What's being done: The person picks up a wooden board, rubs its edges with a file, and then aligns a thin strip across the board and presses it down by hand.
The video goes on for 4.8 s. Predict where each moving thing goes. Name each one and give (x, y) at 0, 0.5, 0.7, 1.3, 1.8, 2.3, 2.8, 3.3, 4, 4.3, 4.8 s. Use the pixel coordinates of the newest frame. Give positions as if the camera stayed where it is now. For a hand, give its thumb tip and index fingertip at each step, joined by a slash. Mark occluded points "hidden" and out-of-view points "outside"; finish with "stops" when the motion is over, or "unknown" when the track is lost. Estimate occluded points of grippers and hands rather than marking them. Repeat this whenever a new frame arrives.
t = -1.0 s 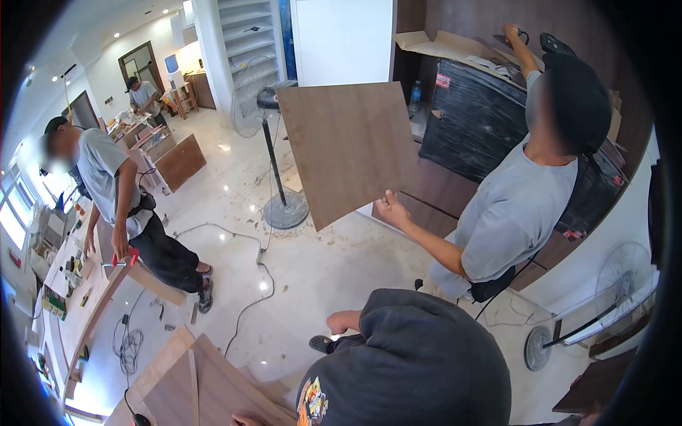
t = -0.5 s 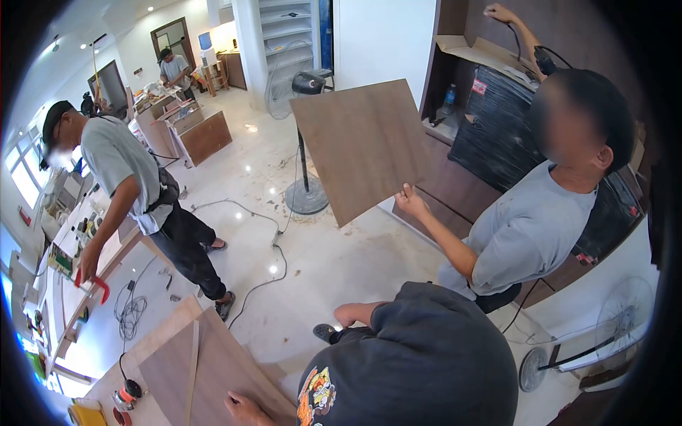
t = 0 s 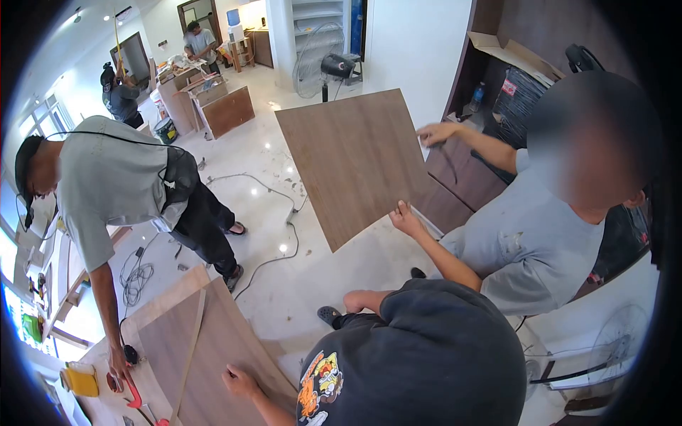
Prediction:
right hand: (348, 314)/(352, 308) (345, 319)/(347, 314) (341, 322)/(343, 316) (341, 329)/(342, 323) stops

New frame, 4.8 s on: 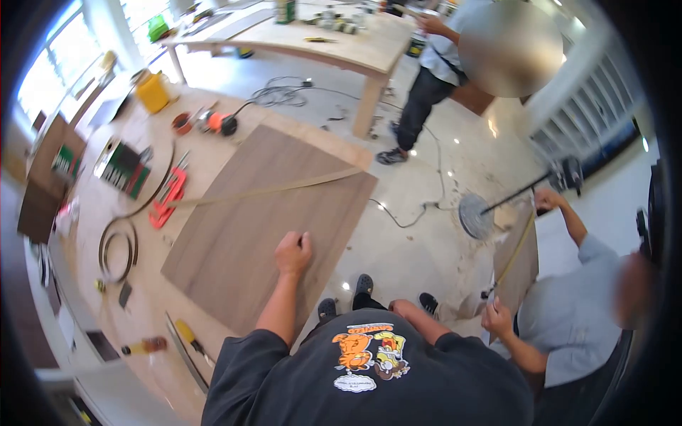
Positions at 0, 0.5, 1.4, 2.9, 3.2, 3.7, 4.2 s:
thin tan edge banding strip: (266, 191) (266, 191) (266, 191) (257, 238) (268, 250) stops
left hand: (306, 234)/(301, 241) (301, 236)/(298, 242) (302, 236)/(298, 234) (283, 240)/(278, 239) (273, 278)/(270, 276) (248, 318)/(246, 317) (236, 349)/(236, 348)
right hand: (386, 316)/(390, 312) (389, 313)/(391, 309) (363, 229)/(365, 227) (351, 206)/(344, 201) (340, 188)/(336, 188) (311, 173)/(304, 173) (302, 243)/(288, 235)

